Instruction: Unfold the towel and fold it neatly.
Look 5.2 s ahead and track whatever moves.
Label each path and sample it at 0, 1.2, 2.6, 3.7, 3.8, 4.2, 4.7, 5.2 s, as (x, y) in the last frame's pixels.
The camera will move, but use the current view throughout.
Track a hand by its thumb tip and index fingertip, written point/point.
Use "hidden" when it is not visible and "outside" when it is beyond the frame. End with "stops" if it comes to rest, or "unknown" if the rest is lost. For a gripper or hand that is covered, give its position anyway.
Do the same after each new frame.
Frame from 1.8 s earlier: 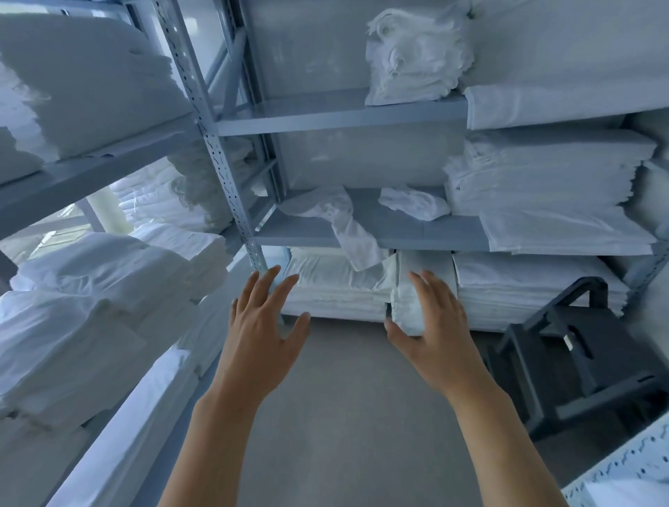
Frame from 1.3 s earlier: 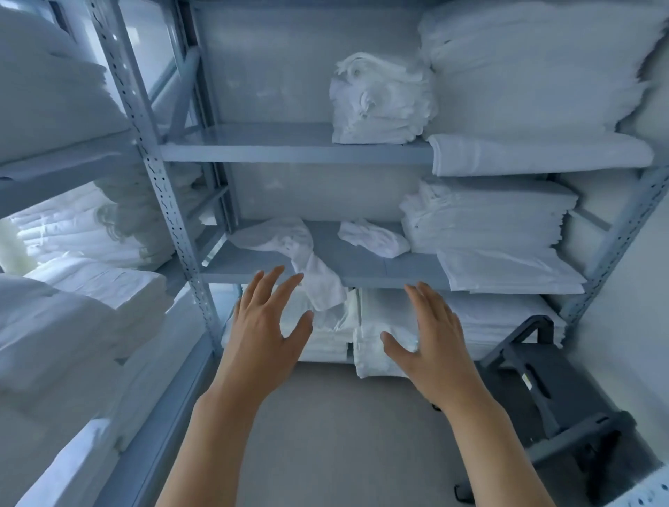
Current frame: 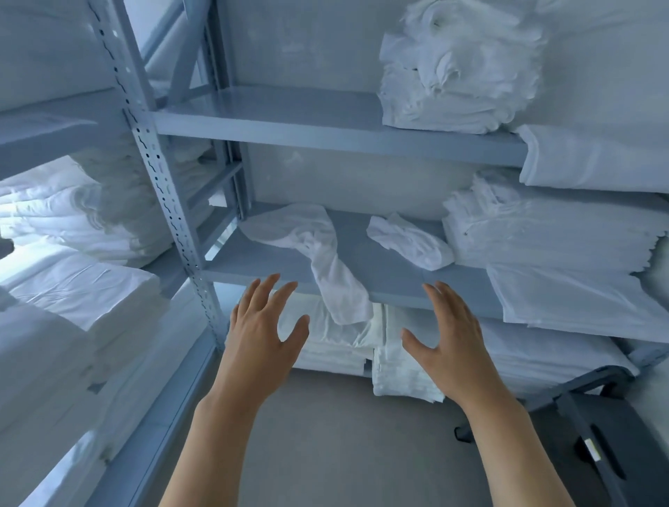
left hand: (304, 316)/(295, 282) (352, 252)/(343, 231) (265, 223)/(260, 213) (305, 239)/(300, 233) (308, 246)/(303, 241) (305, 263)/(303, 259) (305, 269)/(305, 265) (330, 267)/(330, 257)
right hand: (404, 329)/(427, 282) (412, 259)/(422, 233) (315, 230)/(327, 212) (323, 253)/(325, 241) (322, 259)/(323, 248) (325, 273)/(316, 268) (326, 259)/(327, 260) (370, 258)/(369, 256)

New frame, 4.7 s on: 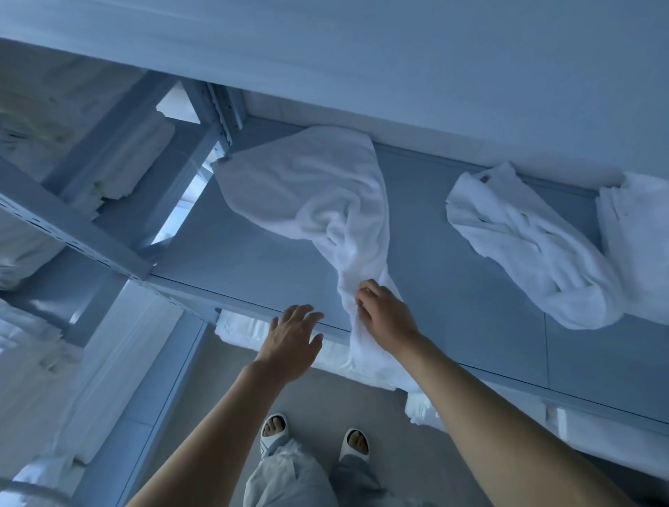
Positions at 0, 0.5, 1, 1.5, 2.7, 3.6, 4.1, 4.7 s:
white hand towel: (345, 236) (354, 247) (360, 245) (337, 258) (341, 267) (339, 285) (337, 290) (332, 287)
left hand: (320, 329)/(321, 309) (370, 319)/(374, 289) (365, 328)/(377, 304) (283, 332)/(293, 335) (314, 314)/(307, 282) (325, 332)/(319, 295) (321, 328)/(315, 305) (357, 329)/(350, 293)
right hand: (364, 304)/(367, 307) (457, 312)/(455, 307) (451, 331)/(445, 315) (408, 350)/(405, 336) (389, 344)/(404, 329) (372, 348)/(380, 333) (394, 305)/(406, 277) (418, 259)/(425, 238)

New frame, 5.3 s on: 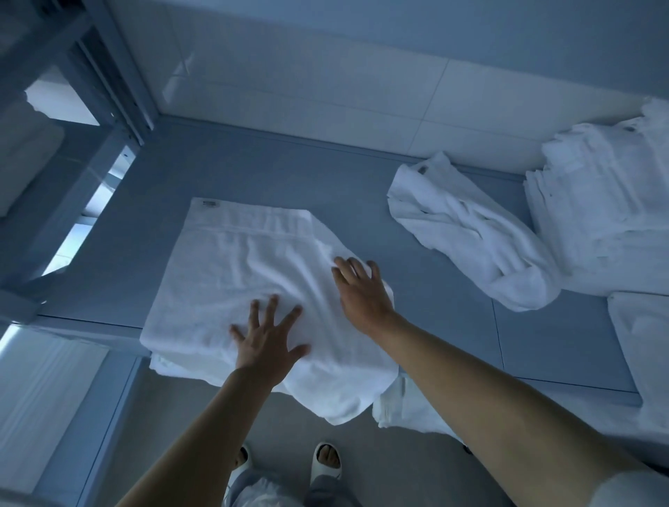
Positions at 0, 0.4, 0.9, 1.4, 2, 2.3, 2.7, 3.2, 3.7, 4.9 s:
white hand towel: (277, 300) (278, 300) (281, 296) (281, 301) (264, 297) (263, 291) (265, 286) (263, 294) (264, 286) (264, 283)
left hand: (310, 342)/(298, 303) (311, 343)/(299, 303) (312, 342)/(299, 300) (226, 332)/(217, 300) (202, 318)/(201, 285) (206, 299)/(207, 270) (212, 283)/(211, 253) (219, 314)/(224, 288) (228, 301)/(232, 271) (243, 346)/(256, 320)
right hand: (352, 293)/(340, 270) (372, 276)/(373, 238) (332, 309)/(336, 279) (337, 339)/(342, 307) (321, 327)/(328, 296) (322, 306)/(329, 276) (326, 286)/(332, 258) (293, 320)/(300, 289) (296, 290)/(305, 260) (308, 322)/(306, 296)

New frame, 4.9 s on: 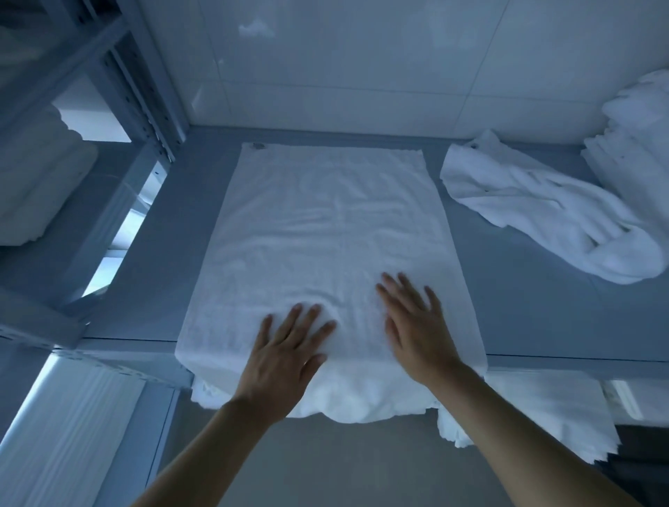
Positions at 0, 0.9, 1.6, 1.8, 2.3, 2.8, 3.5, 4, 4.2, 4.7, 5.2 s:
white hand towel: (332, 277) (330, 279) (331, 290) (328, 305) (353, 378) (455, 487) outside hidden hidden hidden outside
left hand: (319, 352)/(328, 320) (239, 359)/(240, 324) (215, 367)/(228, 350) (211, 395)/(213, 387) (126, 406)/(128, 396) outside unknown
right hand: (388, 317)/(379, 288) (419, 364)/(418, 319) (446, 371)/(430, 341) (473, 378)/(455, 354) (578, 394)/(573, 382) outside outside unknown

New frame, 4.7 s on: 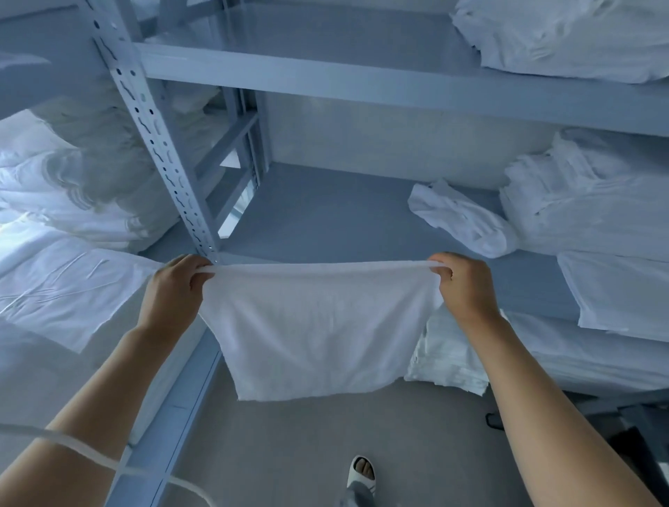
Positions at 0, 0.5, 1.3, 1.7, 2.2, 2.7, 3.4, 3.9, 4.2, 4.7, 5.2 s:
white hand towel: (319, 324) (366, 261) (333, 241) (334, 239) (333, 257) (336, 254) (333, 241) (332, 239) (334, 234) (333, 226) (335, 220)
left hand: (204, 272)/(207, 270) (272, 238)/(274, 236) (270, 207)/(263, 207) (275, 208)/(274, 208) (328, 263)/(329, 250) (326, 264)/(328, 250) (328, 245)/(329, 231) (316, 267)/(316, 253) (318, 253)/(319, 239) (320, 241)/(325, 226) (315, 258)/(319, 245)
right hand: (447, 271)/(431, 262) (464, 238)/(453, 229) (423, 224)/(414, 218) (407, 226)/(403, 223) (395, 235)/(393, 234) (361, 271)/(360, 259) (358, 241)/(360, 228) (356, 267)/(356, 255) (357, 254)/(358, 242) (351, 240)/(354, 227) (349, 260)/(353, 245)

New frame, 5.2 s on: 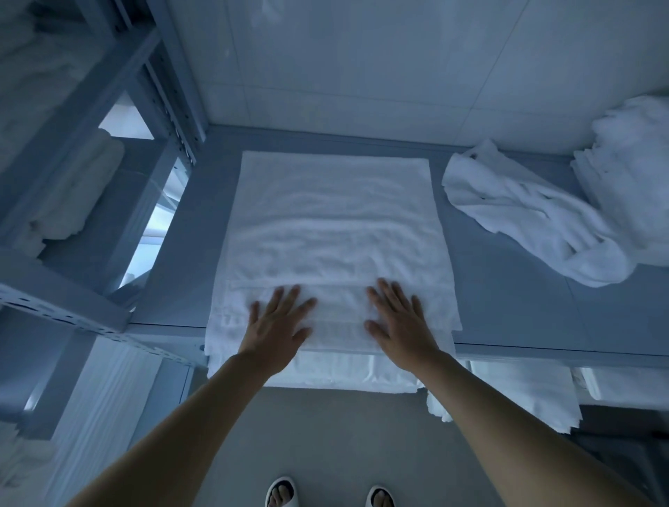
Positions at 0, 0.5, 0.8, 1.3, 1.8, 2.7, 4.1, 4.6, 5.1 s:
white hand towel: (337, 246) (336, 239) (337, 241) (328, 251) (327, 236) (327, 257) (338, 277) stops
left hand: (308, 324)/(313, 295) (280, 307)/(305, 279) (238, 303)/(261, 284) (221, 332)/(239, 315) (227, 311)/(242, 297) (209, 345)/(232, 332) (313, 285)/(309, 260) (310, 292)/(302, 265) (319, 238)/(308, 211)
right hand: (369, 320)/(371, 286) (380, 307)/(372, 274) (415, 306)/(401, 284) (408, 347)/(395, 323) (449, 308)/(424, 287) (451, 345)/(421, 327) (387, 333)/(388, 300) (336, 256)/(341, 229) (339, 287)/(342, 255)

